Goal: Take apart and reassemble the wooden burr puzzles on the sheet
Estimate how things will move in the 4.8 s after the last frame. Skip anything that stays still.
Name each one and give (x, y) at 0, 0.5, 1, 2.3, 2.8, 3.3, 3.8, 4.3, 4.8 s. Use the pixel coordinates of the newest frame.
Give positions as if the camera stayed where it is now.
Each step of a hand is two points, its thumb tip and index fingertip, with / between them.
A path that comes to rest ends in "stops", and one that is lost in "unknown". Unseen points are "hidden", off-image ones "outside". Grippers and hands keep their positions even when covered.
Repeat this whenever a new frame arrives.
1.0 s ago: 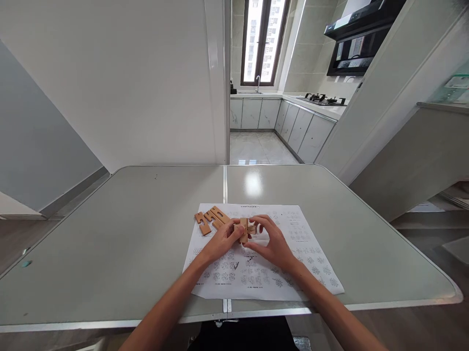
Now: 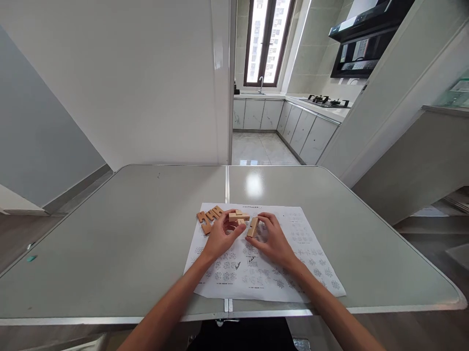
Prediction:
pale wooden bar with wide notch: (236, 225) (246, 231) (246, 231) (242, 231) (230, 219) (228, 224) stops
pale notched wooden bar: (239, 216) (243, 219) (248, 226) (249, 230) (236, 219) stops
pale wooden bar with narrow neck: (253, 228) (255, 228) (252, 235) (254, 229) (241, 219) stops
left hand: (245, 223)/(239, 212) (252, 234)/(243, 213) (256, 243)/(249, 219) (251, 243)/(248, 219) (240, 229)/(243, 219) (252, 251)/(248, 256) (250, 245)/(247, 249) (251, 249)/(246, 255) (251, 249)/(246, 255)
right hand: (249, 235)/(254, 220) (251, 233)/(252, 215) (258, 224)/(254, 224) (257, 227)/(252, 219) (259, 228)/(252, 222) (257, 233)/(252, 236) stops

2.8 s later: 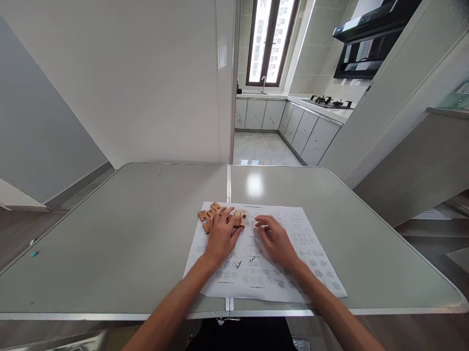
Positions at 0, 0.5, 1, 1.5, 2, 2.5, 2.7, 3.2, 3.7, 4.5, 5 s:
left hand: (241, 228)/(244, 219) (253, 250)/(249, 255) (251, 245)/(248, 249) (252, 249)/(247, 254) (252, 248)/(247, 254) (252, 248)/(247, 254) (252, 248)/(247, 254) (252, 248)/(247, 254) (252, 248)/(247, 254) (253, 248)/(247, 254) (233, 218)/(232, 223)
right hand: (261, 227)/(254, 222) (258, 232)/(253, 236) stops

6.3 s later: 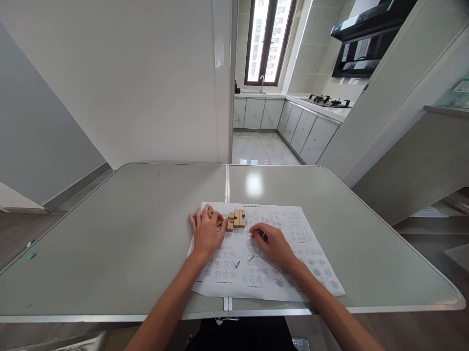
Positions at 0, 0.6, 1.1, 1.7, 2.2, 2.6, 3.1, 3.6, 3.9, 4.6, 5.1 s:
flat brown wooden piece with closed slot: (218, 217) (222, 244) (255, 268) (254, 265) (257, 269) (259, 269) (260, 269) (261, 272) (263, 272) (239, 272) (232, 277)
flat brown wooden piece with notched slot: hidden hidden hidden (243, 266) (243, 266) (243, 266) (244, 278) (236, 268) (234, 275) (217, 261) (221, 267)
left hand: (223, 220)/(222, 221) (230, 254)/(231, 253) (259, 279)/(267, 263) (233, 267)/(229, 256) (231, 268)/(230, 263) (239, 274)/(235, 270) (241, 282)/(240, 280) (230, 267)/(230, 272) (224, 260)/(222, 263) (208, 252)/(210, 252) (212, 255)/(213, 260)
right hand: (256, 232)/(251, 235) (256, 233)/(250, 236) (255, 232)/(250, 235) (253, 277)/(252, 247) (253, 284)/(256, 248) (254, 281)/(259, 247) (254, 284)/(260, 248) (255, 289)/(256, 249) (255, 291)/(258, 250) (226, 292)/(241, 252) (226, 295)/(235, 257)

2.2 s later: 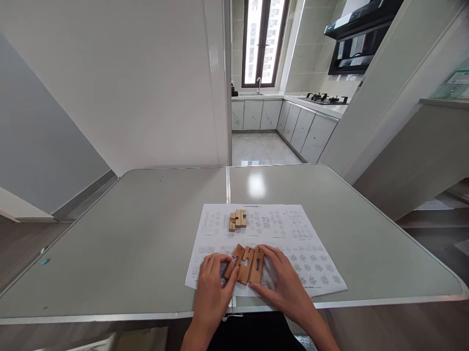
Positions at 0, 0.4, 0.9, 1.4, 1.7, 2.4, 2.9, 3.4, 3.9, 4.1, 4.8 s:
flat brown wooden piece with closed slot: (257, 265) (259, 264) (260, 265) (259, 267) (262, 267) (237, 266) (231, 271) (232, 274) (229, 271) (227, 275) (224, 280)
flat brown wooden piece with notched slot: (246, 265) (246, 264) (247, 276) (238, 266) (237, 273) (220, 260) (224, 265) (234, 270) (232, 268) (235, 274) (235, 286)
left hand: (234, 266)/(232, 262) (241, 272)/(238, 268) (244, 279)/(243, 278) (232, 265)/(233, 270) (227, 259)/(225, 261) (211, 251)/(213, 251) (215, 254)/(216, 259) (223, 259)/(220, 267) (225, 262)/(222, 274) (224, 264)/(223, 281) (222, 264)/(226, 281)
right hand: (256, 281)/(257, 246) (257, 279)/(260, 246) (257, 281)/(261, 246) (257, 286)/(258, 247) (257, 287)/(259, 248) (229, 288)/(242, 250) (229, 291)/(236, 254) (237, 289)/(234, 253) (236, 285)/(231, 249) (237, 292)/(227, 255) (231, 295)/(223, 259)

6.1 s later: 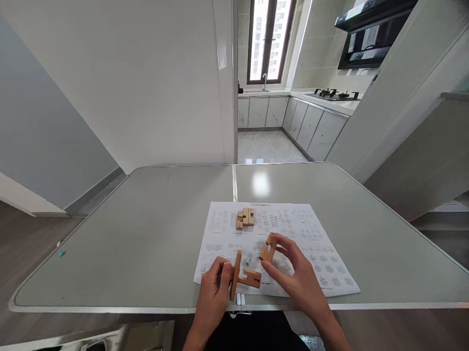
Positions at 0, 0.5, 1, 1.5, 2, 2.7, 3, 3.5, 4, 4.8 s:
flat brown wooden piece with closed slot: (236, 275) (243, 278) (248, 280) (251, 281) (249, 285) (257, 283) (256, 283) (256, 284) (296, 241) (307, 214)
flat brown wooden piece with notched slot: (248, 278) (254, 279) (256, 277) (257, 277) (258, 280) (258, 277) (258, 277) (259, 280) (298, 241) (307, 214)
flat brown C-shaped wooden piece: (268, 250) (255, 267) (261, 270) (263, 274) (259, 280) (253, 285) (251, 285) (254, 286) (295, 242) (307, 214)
left hand: (230, 262)/(231, 280) (239, 269)/(238, 281) (244, 273)/(245, 281) (245, 276)/(247, 284) (247, 276)/(249, 285) (245, 274)/(247, 282) (244, 273)/(246, 278) (242, 271)/(244, 279) (243, 267)/(246, 269) (244, 269)/(248, 274)
right hand: (264, 262)/(271, 237) (256, 290)/(256, 246) (266, 295)/(258, 248) (270, 301)/(260, 251) (262, 306)/(252, 261) (255, 307)/(251, 259) (253, 311)/(248, 262) (258, 311)/(254, 263) (293, 252)/(296, 229) (303, 218)/(312, 207)

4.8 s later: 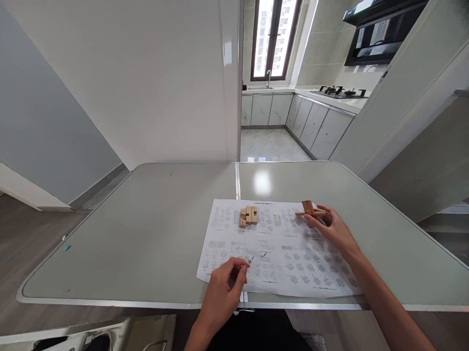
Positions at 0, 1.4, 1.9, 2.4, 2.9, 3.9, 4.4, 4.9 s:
pale wooden bar with wide notch: (243, 217) (243, 217) (245, 217) (245, 223) (254, 262) (241, 268) stops
pale notched wooden bar: (249, 214) (249, 214) (250, 213) (250, 221) (260, 260) stops
pale wooden bar with narrow neck: (254, 214) (254, 214) (256, 212) (256, 219) (268, 256) (270, 261) (277, 257) (269, 255)
left hand: (247, 266)/(251, 271) (252, 248)/(251, 235) (260, 232)/(259, 203) (261, 231)/(261, 210) (274, 276)/(273, 242) (247, 284)/(243, 250) (249, 285)/(243, 252) (249, 287)/(242, 253)
right hand: (307, 217)/(316, 206) (299, 257)/(294, 259) (299, 257)/(293, 259) (299, 256)/(293, 258) (298, 257)/(293, 259) (269, 274)/(269, 259) (276, 266)/(275, 261) (269, 266)/(270, 260)

